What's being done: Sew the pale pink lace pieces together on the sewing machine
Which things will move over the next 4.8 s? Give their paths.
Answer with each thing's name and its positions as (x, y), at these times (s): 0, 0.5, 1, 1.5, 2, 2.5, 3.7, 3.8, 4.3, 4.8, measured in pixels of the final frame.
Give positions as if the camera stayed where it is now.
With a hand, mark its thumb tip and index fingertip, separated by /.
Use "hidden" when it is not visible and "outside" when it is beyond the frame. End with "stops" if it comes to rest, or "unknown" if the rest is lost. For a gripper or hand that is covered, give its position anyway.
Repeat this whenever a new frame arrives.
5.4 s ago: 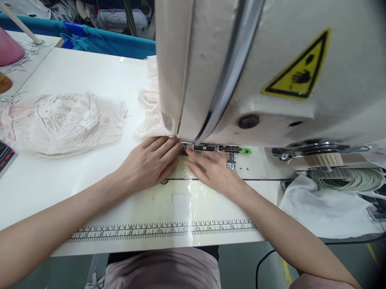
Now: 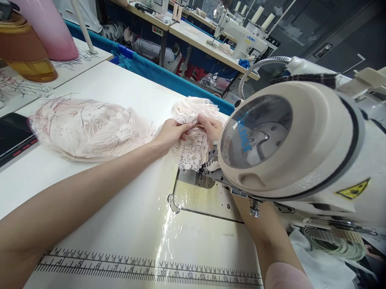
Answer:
pale pink lace piece: (90, 128) (90, 128) (90, 128) (90, 128) (102, 132) (191, 217) (183, 216) (183, 216) (184, 214) (186, 212)
left hand: (195, 124)/(193, 129) (194, 121)/(192, 128) (190, 119)/(189, 126) (195, 125)/(192, 124) (115, 138)/(108, 142) (193, 264)/(195, 243) (192, 203)/(204, 189) (192, 203)/(204, 188) (194, 200)/(204, 186) (195, 200)/(203, 184)

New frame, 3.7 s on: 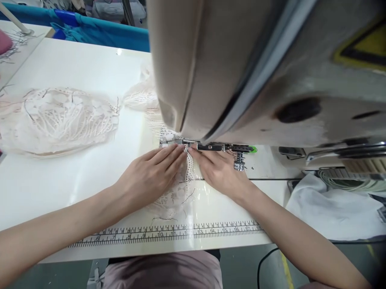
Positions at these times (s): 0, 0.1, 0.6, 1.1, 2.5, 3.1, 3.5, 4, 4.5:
pale pink lace piece: (174, 186) (174, 186) (175, 184) (177, 182) (178, 166) (178, 162) (180, 163) (174, 157) (166, 148)
left hand: (177, 172)/(189, 155) (177, 172)/(189, 155) (178, 169)/(189, 153) (179, 169)/(188, 151) (179, 175)/(183, 177) (175, 177)/(187, 173) (176, 175)/(189, 169) (168, 171)/(180, 170) (161, 165)/(175, 161)
right hand: (205, 158)/(189, 150) (205, 159)/(189, 150) (205, 158)/(191, 147) (204, 158)/(189, 144) (197, 178)/(194, 175) (195, 174)/(189, 175) (198, 172)/(191, 171) (192, 173)/(182, 173) (187, 168)/(179, 169)

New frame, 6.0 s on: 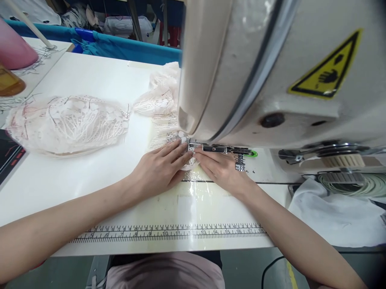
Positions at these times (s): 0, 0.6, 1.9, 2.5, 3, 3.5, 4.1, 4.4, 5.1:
pale pink lace piece: (171, 144) (170, 142) (168, 140) (169, 138) (168, 136) (168, 134) (167, 133) (166, 132) (163, 133)
right hand: (200, 159)/(194, 157) (197, 162)/(188, 161) (202, 162)/(191, 160) (202, 158)/(194, 154) (196, 161)/(189, 160) (198, 163)/(189, 161) (200, 164)/(189, 164) (201, 166)/(188, 165) (202, 167)/(189, 164)

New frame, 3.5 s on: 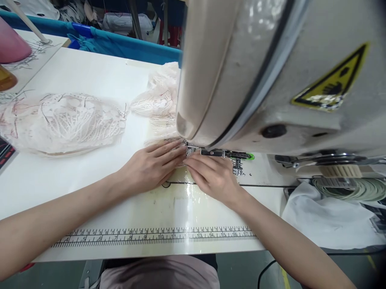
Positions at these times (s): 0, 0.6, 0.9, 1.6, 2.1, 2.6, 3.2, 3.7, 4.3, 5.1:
left hand: (176, 164)/(186, 157) (177, 165)/(187, 157) (175, 165)/(186, 157) (177, 165)/(186, 156) (179, 164)/(188, 154) (179, 165)/(186, 155) (180, 166)/(187, 156) (180, 165)/(186, 155) (181, 163)/(186, 151) (126, 136)/(132, 124)
right hand: (196, 165)/(186, 163) (198, 167)/(186, 166) (198, 168)/(186, 167) (200, 169)/(186, 165) (205, 164)/(191, 162) (205, 162)/(192, 158) (204, 160)/(194, 154) (203, 162)/(188, 155) (204, 160)/(193, 158) (208, 162)/(193, 158)

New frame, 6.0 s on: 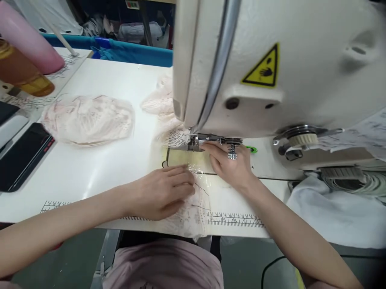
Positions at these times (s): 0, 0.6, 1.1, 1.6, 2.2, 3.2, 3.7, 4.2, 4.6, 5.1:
pale pink lace piece: (188, 202) (174, 173) (174, 168) (174, 167) (175, 156) (181, 152) (179, 152) (181, 151) (178, 147) (176, 143)
left hand: (186, 201)/(192, 197) (184, 167)/(194, 155) (186, 158)/(193, 147) (186, 158)/(193, 146) (181, 179)/(188, 167) (180, 154)/(190, 153) (183, 157)/(193, 150) (183, 155)/(194, 148) (178, 157)/(192, 153) (175, 153)/(187, 148)
right hand: (216, 150)/(202, 146) (212, 155)/(198, 155) (205, 156)/(194, 151) (210, 155)/(196, 149) (211, 155)/(196, 155) (199, 157)/(191, 160) (199, 159)/(191, 162) (199, 158)/(192, 159) (199, 158)/(190, 160) (194, 156)/(187, 156)

